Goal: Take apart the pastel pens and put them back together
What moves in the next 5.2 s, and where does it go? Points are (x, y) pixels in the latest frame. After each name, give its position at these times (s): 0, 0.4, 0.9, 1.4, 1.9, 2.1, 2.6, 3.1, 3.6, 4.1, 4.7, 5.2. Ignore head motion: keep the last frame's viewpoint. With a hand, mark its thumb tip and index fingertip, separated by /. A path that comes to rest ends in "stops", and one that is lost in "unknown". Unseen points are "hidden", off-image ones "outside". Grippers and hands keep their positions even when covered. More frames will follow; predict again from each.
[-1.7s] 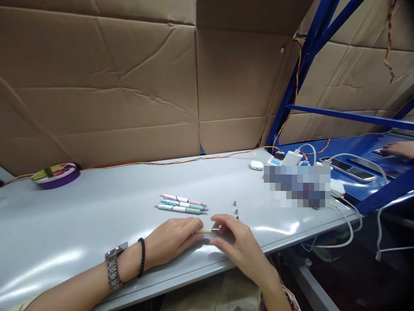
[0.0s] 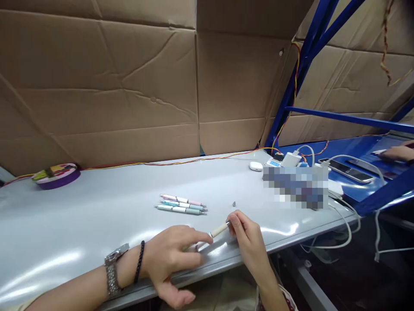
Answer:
cream pen: (212, 234) (205, 237) (204, 233) (205, 227) (238, 190) stops
mint green pen: (180, 210) (180, 210) (180, 210) (180, 210) (180, 210) (193, 211) (194, 222) (198, 223) (198, 227) (199, 227) (200, 231) (201, 231)
silver cone pen tip: (236, 218) (236, 218) (236, 218) (236, 218) (236, 218) (236, 218) (227, 219) (218, 221) (212, 226) (213, 227) (212, 231) (213, 231)
left hand: (194, 298)/(202, 272) outside/(186, 285) outside/(196, 281) (203, 274)/(195, 272) (191, 226)/(203, 219) (187, 215)/(196, 209) (196, 222)/(193, 224) (194, 227)/(199, 224) (198, 232)/(194, 232) (198, 230)/(195, 232) (199, 233)/(194, 237) (200, 233)/(194, 237)
right hand: (231, 213)/(228, 229) (237, 213)/(230, 221) (243, 213)/(231, 211) (229, 220)/(222, 206) (251, 194)/(250, 194) (246, 200)/(243, 198) (229, 219)/(228, 224) (223, 225)/(218, 224) (215, 227)/(211, 227) (215, 228)/(209, 227) (211, 229)/(211, 242) (208, 236)/(205, 226)

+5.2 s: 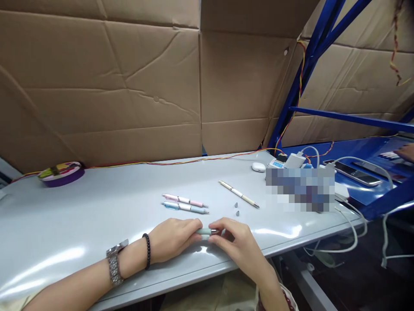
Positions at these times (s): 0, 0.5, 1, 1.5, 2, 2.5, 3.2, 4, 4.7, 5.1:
mint green pen: (202, 232) (202, 234) (198, 244) (208, 237) (203, 236) (208, 236) (205, 242) (208, 242) (239, 195) (233, 197)
light blue pen: (185, 207) (185, 207) (185, 207) (185, 207) (185, 207) (185, 207) (185, 207) (185, 207) (185, 207) (194, 211)
silver cone pen tip: (214, 232) (215, 234) (215, 248) (227, 213) (224, 216) (228, 213) (228, 220) (230, 219) (258, 207) (256, 209)
left hand: (201, 234)/(195, 237) (201, 238)/(196, 239) (202, 247)/(201, 241) outside/(197, 267) (185, 274)/(180, 270) (193, 294)/(188, 270) outside/(183, 273) (196, 284)/(197, 269) (193, 225)/(203, 217) (189, 216)/(199, 208)
right hand: (209, 237)/(207, 226) (209, 238)/(204, 232) (202, 252)/(200, 239) (223, 216)/(216, 218) (219, 219)/(213, 221) (229, 215)/(219, 219) (227, 216)/(221, 220) (217, 225)/(212, 229) (247, 201)/(245, 194) (235, 208)/(238, 204)

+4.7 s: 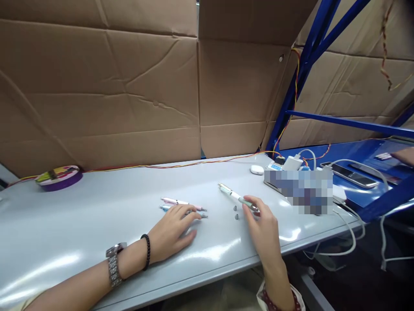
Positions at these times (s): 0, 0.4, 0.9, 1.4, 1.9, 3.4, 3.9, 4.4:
light blue pen: (190, 213) (193, 215) (200, 224) (200, 225) (201, 228) stops
silver cone pen tip: (237, 217) (231, 219) (224, 222) (218, 222) (219, 224) (214, 232) stops
left hand: (193, 230)/(203, 221) (188, 220)/(198, 212) (196, 225)/(200, 224) (195, 227)/(197, 227) (197, 229)/(199, 230) (199, 233)/(201, 234) (201, 237)/(199, 233) (201, 233)/(203, 233)
right hand: (246, 205)/(244, 197) (234, 211)/(238, 208) (227, 224)/(223, 223) (223, 223)/(218, 222) (223, 226)/(217, 224) (217, 233)/(213, 235) (215, 230)/(216, 242) (216, 233)/(210, 230)

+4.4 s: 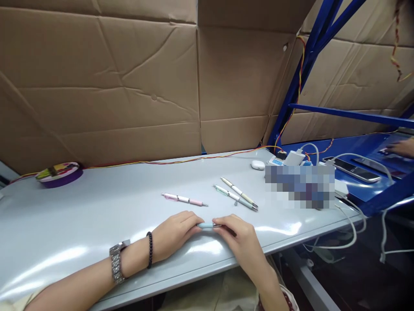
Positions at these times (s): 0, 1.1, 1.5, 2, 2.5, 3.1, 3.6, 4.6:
light blue pen: (202, 225) (204, 228) (202, 233) (205, 242) (202, 241) (218, 234) (239, 191) (235, 193)
pink pen: (184, 200) (184, 200) (184, 200) (184, 200) (184, 200) (184, 200) (191, 201) (196, 215)
silver cone pen tip: (215, 225) (216, 228) (216, 229) (229, 220) (227, 220) hidden hidden (252, 207)
silver cone pen tip: (236, 204) (236, 204) (236, 204) (236, 204) (236, 204) (236, 204) (236, 204) (224, 215)
left hand: (202, 227)/(204, 228) (202, 230)/(205, 229) (197, 241)/(210, 243) (192, 301)/(187, 272) (194, 281)/(182, 271) (195, 292)/(215, 258) (189, 206)/(194, 190) (196, 216)/(198, 210)
right hand: (217, 228)/(211, 225) (215, 226)/(219, 241) (216, 227)/(210, 231) (225, 221)/(218, 223) (225, 220)/(214, 222) (245, 214)/(237, 214) (252, 198)/(248, 195) (230, 216)/(226, 215)

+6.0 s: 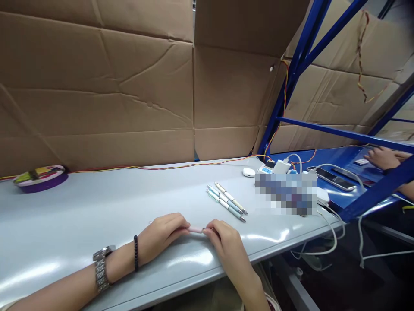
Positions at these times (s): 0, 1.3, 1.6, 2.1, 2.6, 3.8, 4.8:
pink pen: (192, 230) (194, 233) (193, 231) (195, 234) (194, 235) (201, 254) (202, 254)
silver cone pen tip: (204, 231) (205, 236) (205, 234) (206, 236) (207, 239) (223, 223) hidden
left hand: (189, 229)/(187, 233) (190, 232)/(189, 235) (189, 231)/(188, 233) (190, 232)/(190, 234) (190, 235)/(190, 234) outside/(177, 288) (187, 286)/(177, 287)
right hand: (207, 228)/(206, 236) (206, 234)/(204, 238) (209, 237)/(203, 237) (208, 233)/(206, 239) (204, 241)/(205, 240) (214, 227)/(214, 238) (221, 225)/(224, 234)

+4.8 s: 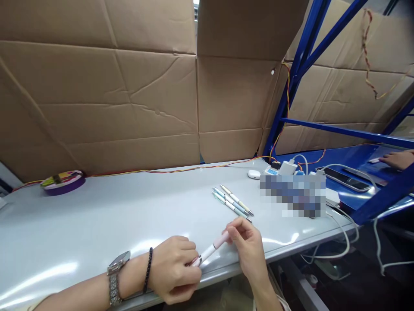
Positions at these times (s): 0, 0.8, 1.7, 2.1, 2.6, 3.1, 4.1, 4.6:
cream pen: (237, 200) (237, 200) (209, 199) (218, 200) (215, 197) stops
mint green pen: (232, 207) (232, 207) (207, 215) (209, 213) (207, 216) (199, 232) stops
light blue pen: (232, 201) (232, 201) (210, 210) (207, 208) (203, 206) stops
pink pen: (208, 251) (234, 199) (204, 205) (203, 204) (201, 200) stops
left hand: (195, 282)/(186, 283) (199, 247)/(208, 231) (192, 225)/(200, 213) (185, 211)/(194, 212) (190, 225)/(199, 215) (200, 235)/(198, 233) (199, 232)/(199, 232) (198, 229)/(200, 230)
right hand: (227, 224)/(229, 233) (243, 204)/(241, 205) (222, 216)/(219, 202) (232, 215)/(227, 207) (230, 216)/(225, 214) (209, 221)/(212, 242) (211, 225)/(211, 241) (211, 234)/(206, 226)

